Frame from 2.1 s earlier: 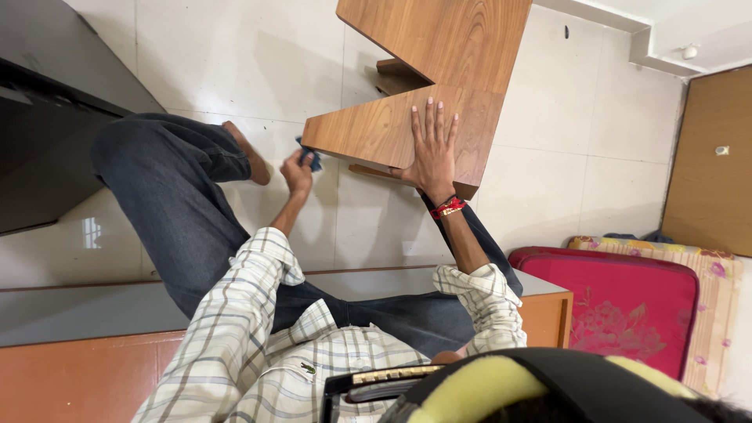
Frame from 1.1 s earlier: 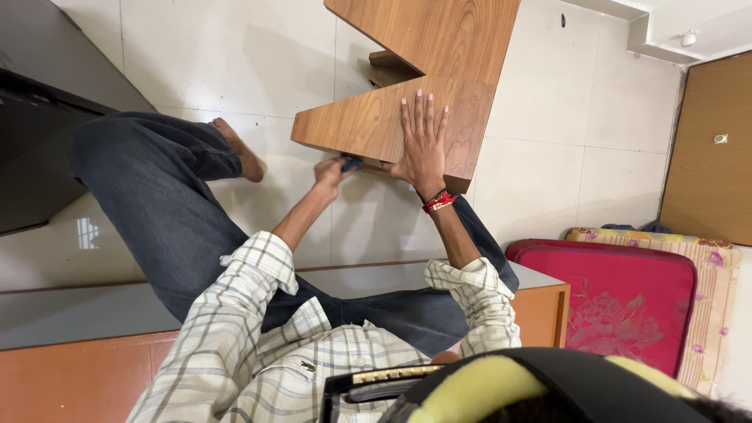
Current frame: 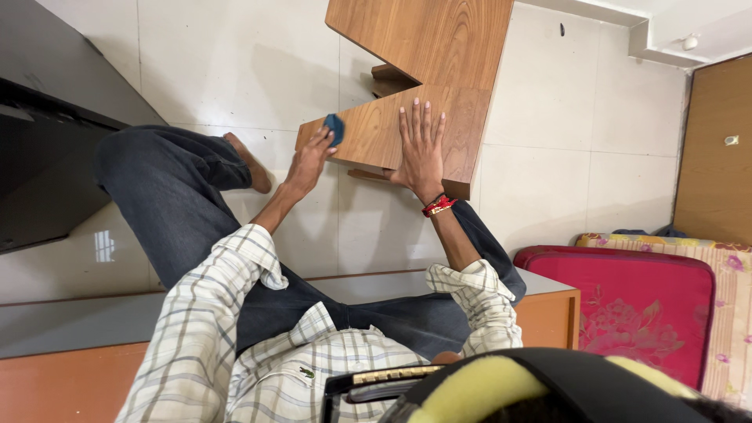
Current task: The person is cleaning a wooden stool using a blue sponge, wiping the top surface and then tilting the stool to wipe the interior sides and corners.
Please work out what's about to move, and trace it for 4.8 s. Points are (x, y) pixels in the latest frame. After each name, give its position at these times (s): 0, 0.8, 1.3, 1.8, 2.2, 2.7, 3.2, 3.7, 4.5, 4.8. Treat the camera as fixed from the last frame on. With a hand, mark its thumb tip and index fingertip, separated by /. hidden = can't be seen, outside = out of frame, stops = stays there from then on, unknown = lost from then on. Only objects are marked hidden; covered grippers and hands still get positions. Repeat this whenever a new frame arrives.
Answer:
blue sponge cloth: (334, 129) (304, 127) (329, 134) (346, 145) (318, 131) (355, 119) (393, 128) (382, 132) (431, 116) (417, 120)
left hand: (335, 149)/(336, 134) (308, 141)/(304, 127) (326, 143)/(327, 132) (344, 153)/(349, 142) (319, 149)/(320, 123) (364, 138)/(354, 110) (390, 141)/(380, 95) (391, 155)/(377, 103) (344, 169)/(347, 127) (346, 167)/(346, 125)
right hand: (387, 174)/(405, 108) (385, 173)/(405, 107) (385, 172)/(405, 108) (386, 171)/(407, 107) (384, 171)/(407, 107) (386, 175)/(407, 107) (389, 176)/(392, 112) (380, 176)/(383, 121) (441, 135)/(429, 116) (391, 151)/(408, 119)

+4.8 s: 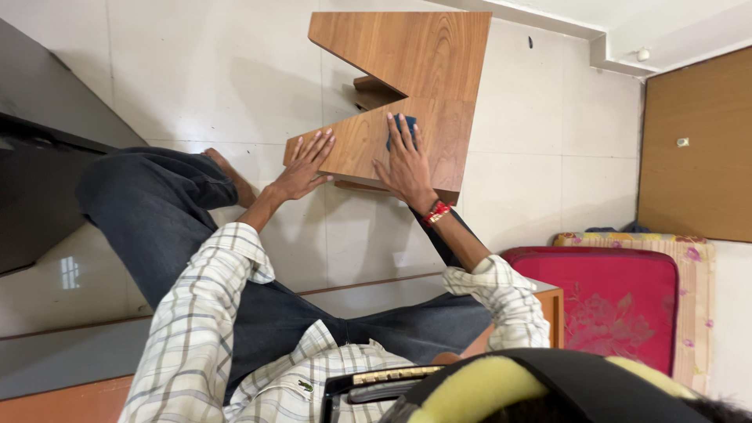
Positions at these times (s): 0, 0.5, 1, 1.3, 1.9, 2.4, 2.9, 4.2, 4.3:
wooden stool: (411, 100) (411, 101) (410, 100) (410, 98) (406, 96) (406, 96) (404, 95) (368, 90) (369, 90)
blue sponge cloth: (403, 132) (411, 114) (436, 124) (457, 106) (438, 173) (459, 161) hidden (394, 128) (421, 130)
left hand: (334, 179)/(333, 138) (335, 177)/(333, 138) (333, 178)/(331, 138) (331, 177)/(331, 137) (326, 176)/(327, 136) (326, 177)/(327, 137) (324, 175)/(324, 135) (361, 140)/(332, 73) (357, 141)/(331, 75)
right hand: (379, 162)/(395, 131) (410, 143)/(393, 116) (449, 144)/(425, 127) (467, 127)/(445, 111) (462, 202)/(436, 187) (471, 182)/(455, 165) (460, 177)/(462, 154) (365, 174)/(385, 126) (401, 153)/(416, 124)

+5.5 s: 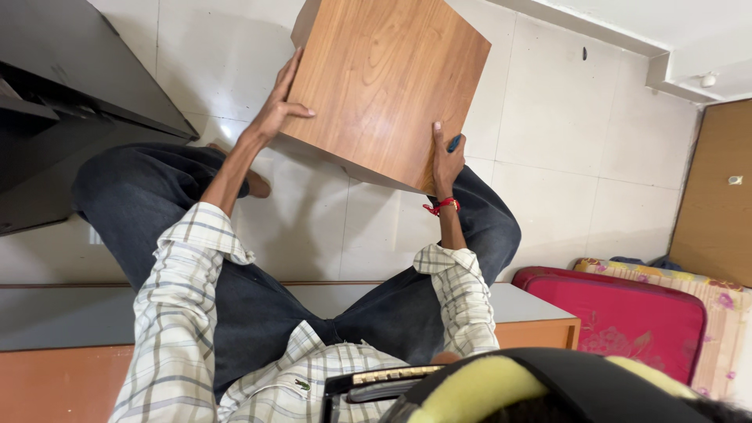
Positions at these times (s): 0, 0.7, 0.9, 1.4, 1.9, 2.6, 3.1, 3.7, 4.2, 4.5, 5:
wooden stool: (382, 89) (367, 87) (366, 87) (367, 88) (364, 92) (359, 87) (363, 83) (375, 59) (379, 38) stops
blue sponge cloth: (454, 143) (442, 133) (442, 132) (444, 131) (442, 130) (438, 166) (442, 165) (478, 96) (488, 64) (489, 57) (477, 66)
left hand: (314, 118)/(298, 48) (287, 124)/(270, 62) (285, 126)/(269, 67) (287, 134)/(268, 76) (287, 137)/(268, 82) (294, 172)/(249, 95) (302, 164)/(263, 109) (320, 67)/(275, 0) (323, 72)/(281, 3) (324, 67)/outside (323, 64)/outside
right hand: (436, 126)/(446, 144) (418, 117)/(434, 135) (418, 117)/(435, 132) (419, 117)/(437, 129) (418, 117)/(436, 129) (396, 188)/(442, 144) (403, 182)/(442, 144) (437, 98)/(476, 67) (449, 59)/(487, 31) (452, 48)/(489, 25) (446, 54)/(481, 41)

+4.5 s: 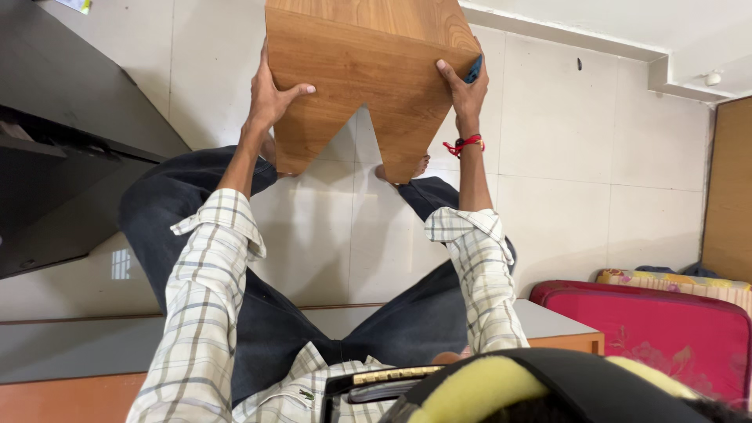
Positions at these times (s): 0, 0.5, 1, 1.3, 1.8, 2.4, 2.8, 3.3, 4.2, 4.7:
blue sponge cloth: (474, 71) (463, 80) (461, 79) (463, 82) (462, 84) (414, 63) (428, 65) (444, 67) (454, 84) (453, 67)
left hand: (316, 91)/(274, 32) (315, 89)/(274, 31) (314, 88)/(274, 27) (313, 90)/(275, 30) (303, 82)/(312, 1) (304, 82)/(317, 5) (295, 67)/(316, 8) (295, 64)/(312, 5) (305, 79)/(318, 9) (303, 80)/(318, 8)
right hand: (436, 65)/(471, 41) (431, 71)/(465, 56) (431, 71)/(465, 59) (432, 73)/(468, 60) (431, 75)/(466, 64) (393, 81)/(418, 51) (426, 80)/(424, 59) (440, 82)/(447, 61) (449, 98)/(450, 82) (451, 78)/(452, 61)

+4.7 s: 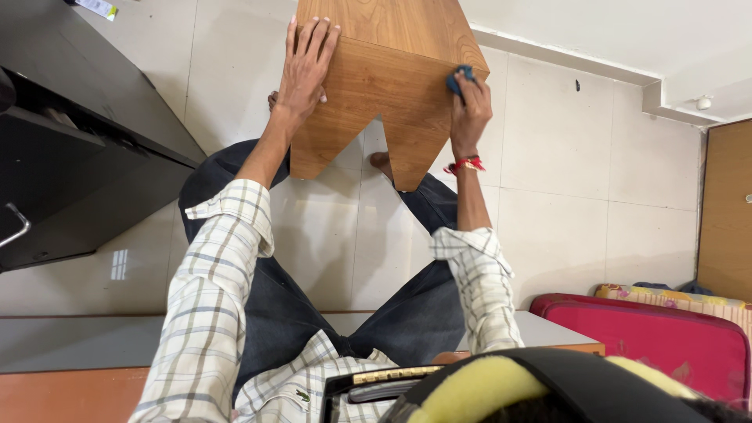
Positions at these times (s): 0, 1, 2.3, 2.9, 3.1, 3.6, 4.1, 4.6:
blue sponge cloth: (459, 80) (370, 44) (362, 90) (325, 66) (304, 40) (320, 65) (330, 73) (339, 30)
left hand: (318, 91)/(336, 26) (320, 94)/(337, 26) (350, 96)/(367, 68) (315, 69)/(322, 50) (296, 54)/(298, 30) (303, 70)/(319, 58) (311, 73)/(325, 65) (318, 40)/(337, 24)
right hand: (457, 90)/(458, 74) (381, 66)/(357, 47) (386, 95)/(394, 24) (385, 97)/(393, 26) (386, 98)/(394, 26) (401, 95)/(391, 23) stops

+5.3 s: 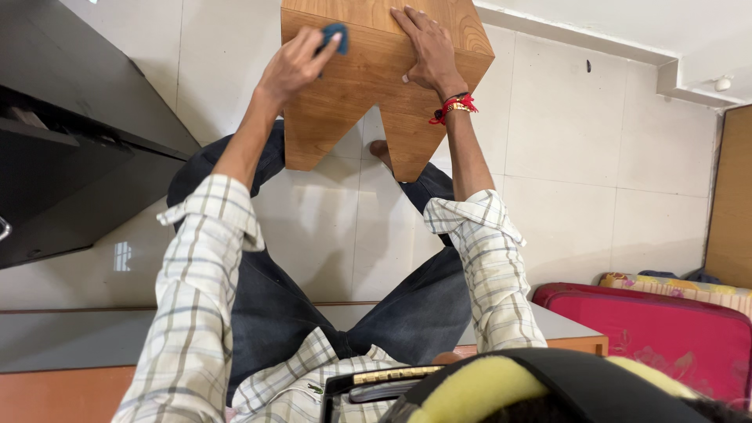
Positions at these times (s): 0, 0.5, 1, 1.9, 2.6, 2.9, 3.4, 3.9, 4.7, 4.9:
wooden stool: (380, 62) (380, 61) (382, 58) (382, 52) (381, 52) (378, 52) (379, 51) (383, 41) (386, 31) (384, 31)
blue sponge cloth: (334, 39) (302, 31) (292, 31) (321, 100) (359, 67) (374, 91) (357, 71) (326, 61) (328, 35) (323, 86)
left hand: (322, 50)/(338, 36) (288, 51)/(305, 32) (278, 50)/(296, 35) (306, 101)/(326, 90) (345, 83)/(361, 66) (363, 98)/(377, 87) (345, 88)/(362, 69) (320, 123)/(346, 63) (323, 109)/(349, 38) (319, 143)/(343, 81)
right hand: (404, 86)/(394, 10) (405, 82)/(395, 7) (408, 84)/(396, 10) (408, 85)/(395, 10) (404, 84)/(393, 10) (402, 85)/(393, 11) (403, 78)/(395, 10) (410, 83)/(433, 14) (417, 70)/outside (416, 63)/outside

